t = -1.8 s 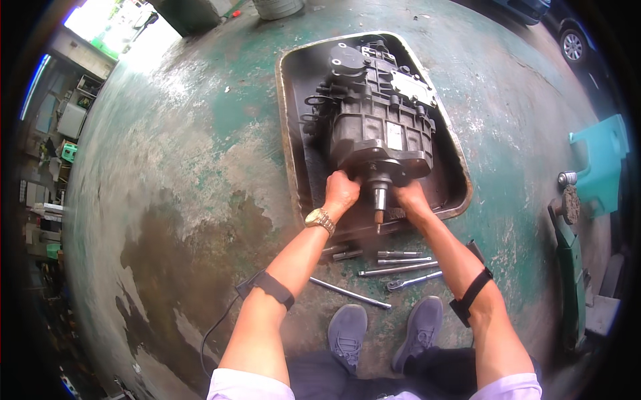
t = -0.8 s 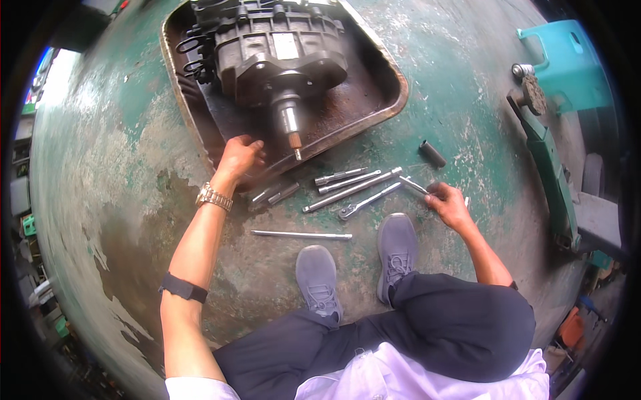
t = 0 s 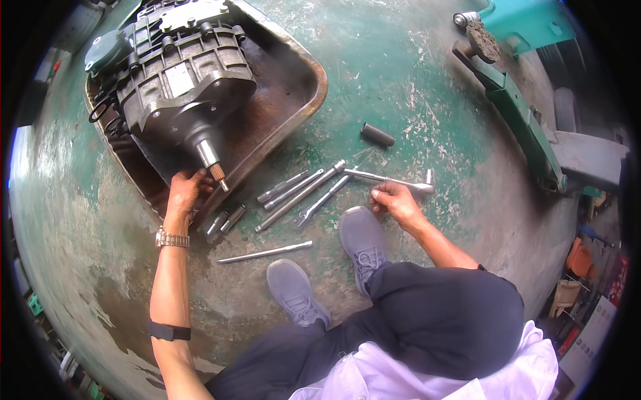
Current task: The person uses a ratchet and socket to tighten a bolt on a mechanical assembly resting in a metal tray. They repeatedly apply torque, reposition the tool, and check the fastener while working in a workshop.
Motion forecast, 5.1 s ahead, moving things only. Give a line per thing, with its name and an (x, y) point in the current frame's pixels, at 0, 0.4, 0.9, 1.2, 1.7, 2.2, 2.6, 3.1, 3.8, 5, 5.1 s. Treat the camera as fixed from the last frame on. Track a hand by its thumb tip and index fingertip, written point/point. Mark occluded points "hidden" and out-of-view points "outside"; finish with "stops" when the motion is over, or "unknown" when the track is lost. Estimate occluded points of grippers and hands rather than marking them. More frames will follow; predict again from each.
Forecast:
long chrome ratchet wrench with socket: (393, 181) (392, 180) (399, 182) (417, 185) (404, 117) (309, 115) (288, 95) (263, 82) (255, 81) (277, 98) (270, 96)
left hand: (202, 169)/(205, 175) (210, 167)/(214, 174) (208, 160)/(213, 168) (204, 158)/(208, 165) (191, 141)/(196, 145) (248, 119)/(254, 135) (238, 113)/(244, 116) (228, 114)/(242, 114) (227, 114)/(239, 111) (229, 115)/(233, 116) (227, 115)/(240, 115)
right hand: (375, 192)/(373, 194) (398, 171)/(387, 189) (402, 173)/(395, 182) (417, 168)/(408, 170) (395, 143)/(393, 141) (330, 119)/(333, 108) (300, 95)/(306, 90) (271, 84)/(268, 70) (287, 45)/(284, 32) (325, 83)/(324, 67) (319, 74)/(316, 55)

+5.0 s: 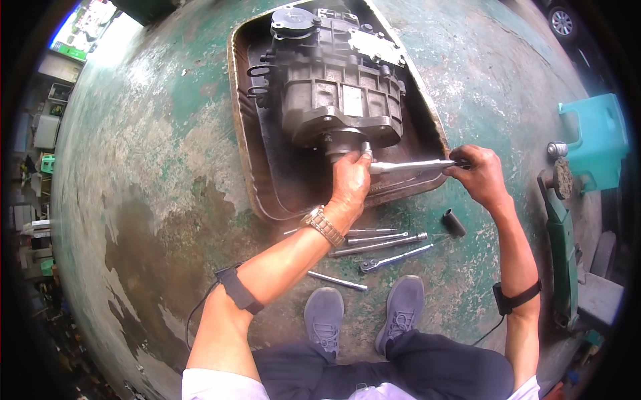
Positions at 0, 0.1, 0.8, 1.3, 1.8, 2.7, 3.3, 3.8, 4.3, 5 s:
long chrome ratchet wrench with socket: (417, 165) (418, 162) (419, 158) (412, 165) (411, 165) (413, 166) (414, 164) (426, 146) (425, 146) (421, 144)
left hand: (369, 152)/(366, 153) (367, 152)/(374, 157) (365, 151)/(374, 156) (376, 169)/(366, 156) (367, 182)/(354, 142) (380, 179)/(358, 140) (382, 172)/(355, 139) (378, 173)/(357, 151) (378, 174)/(361, 151) (383, 174)/(369, 151)
right hand: (451, 171)/(455, 158) (457, 166)/(462, 151) (464, 125)/(462, 132) (453, 146)/(452, 154) (451, 148)/(453, 154) (452, 147)/(453, 153) (454, 143)/(456, 149) (464, 119)/(462, 111) (467, 123)/(464, 118) (463, 120)/(461, 118)

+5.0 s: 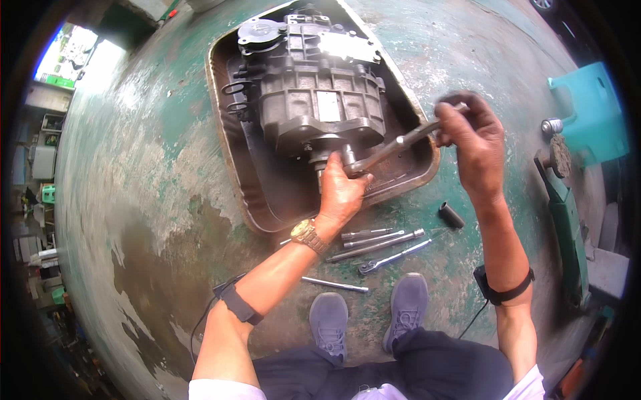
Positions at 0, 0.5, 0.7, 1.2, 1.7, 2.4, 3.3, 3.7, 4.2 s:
long chrome ratchet wrench with socket: (403, 141) (398, 160) (398, 157) (391, 138) (404, 153) (394, 160) (402, 158) (411, 174) (415, 167)
left hand: (370, 175)/(353, 154) (358, 178)/(348, 152) (347, 178)/(344, 149) (351, 178)/(340, 148) (350, 178)/(343, 153) (350, 176)/(342, 153) (355, 177)/(348, 151) (355, 192)/(357, 173) (359, 189)/(358, 173)
right hand: (441, 112)/(439, 110) (444, 134)/(442, 137) (445, 127)/(444, 131) (436, 102)/(431, 92) (458, 122)/(454, 120) (444, 135)/(442, 136) (444, 139)/(437, 141) (455, 151)/(446, 155) (467, 141)/(452, 149)

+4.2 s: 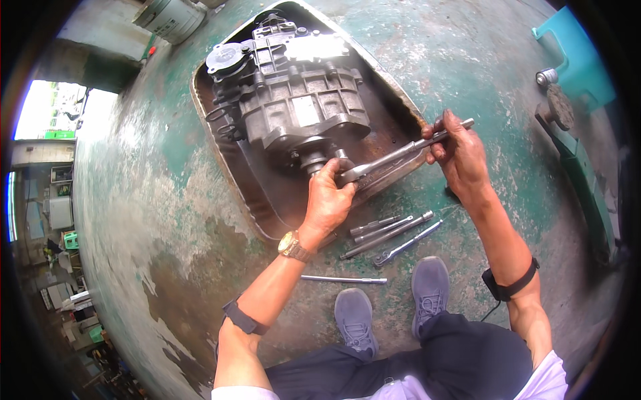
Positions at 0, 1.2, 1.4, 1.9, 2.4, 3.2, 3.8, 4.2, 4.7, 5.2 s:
long chrome ratchet wrench with socket: (405, 151) (362, 138) (359, 128) (369, 129) (394, 145) (392, 150) (393, 148) stops
left hand: (356, 184)/(351, 168) (350, 179)/(334, 163) (348, 177)/(333, 162) (349, 177)/(335, 161) (350, 177)/(337, 160) (351, 173)/(335, 158) (349, 181)/(334, 157) (362, 171)/(337, 147) (362, 165)/(335, 149) (363, 165)/(336, 155)
right hand: (451, 112)/(438, 124) (356, 102)/(358, 112) (350, 87)/(354, 105) (378, 83)/(378, 95) (440, 108)/(432, 114) (438, 115)/(431, 118) (439, 114)/(433, 119) (440, 115)/(433, 119) (441, 112)/(434, 117) (441, 110)/(435, 114)

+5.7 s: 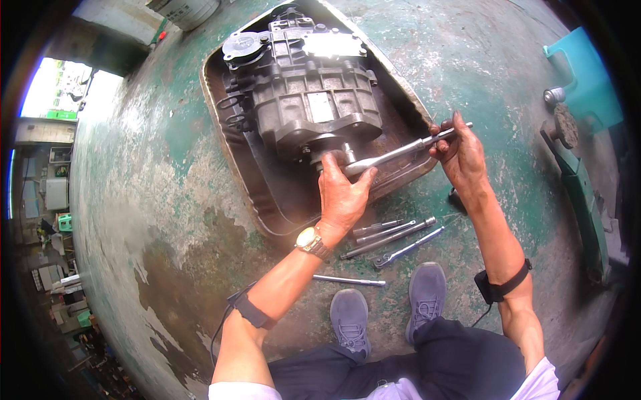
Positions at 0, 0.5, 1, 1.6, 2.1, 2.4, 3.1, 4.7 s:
long chrome ratchet wrench with socket: (408, 149) (412, 153) (415, 151) (420, 148) (425, 153) (426, 152) (427, 149) (413, 172)
left hand: (373, 168)/(344, 155) (376, 172)/(346, 156) (377, 171)/(350, 156) (370, 168)/(359, 162) (375, 172)/(365, 163) (376, 172)/(362, 162) (371, 163)/(368, 166) (353, 163)/(346, 149)
right hand: (458, 113)/(445, 123) (465, 117)/(452, 128) (471, 113)/(447, 129) (468, 108)/(443, 125) (472, 112)/(455, 129) (476, 112)/(460, 128) (479, 110)/(462, 129) (470, 159)/(442, 182)

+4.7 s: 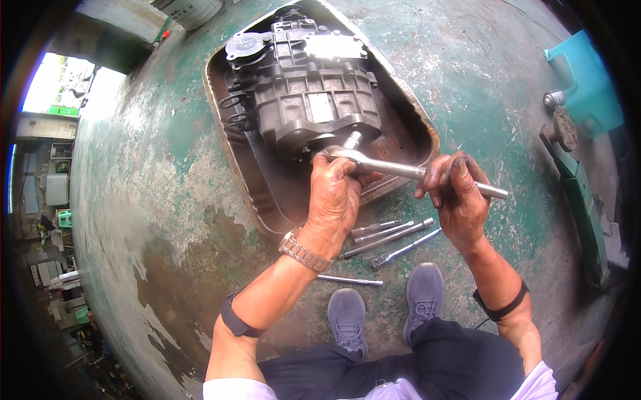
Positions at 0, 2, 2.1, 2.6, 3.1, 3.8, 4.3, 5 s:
long chrome ratchet wrench with socket: (411, 172) (433, 168) (433, 167) (445, 163) (444, 166) (463, 161) (462, 157) (461, 152)
left hand: (352, 163)/(345, 149) (378, 169)/(356, 159) (375, 165)/(358, 161) (371, 174)/(373, 153) (370, 181)/(372, 158) (389, 184)/(385, 157) (394, 187)/(389, 161) (401, 185)/(395, 160)
right hand: (466, 159)/(438, 182) (489, 135)/(470, 163) (491, 134)/(473, 162) (512, 130)/(497, 156) (510, 132)/(491, 159) (420, 174)/(431, 143) (416, 175)/(435, 151) (421, 168)/(425, 156)

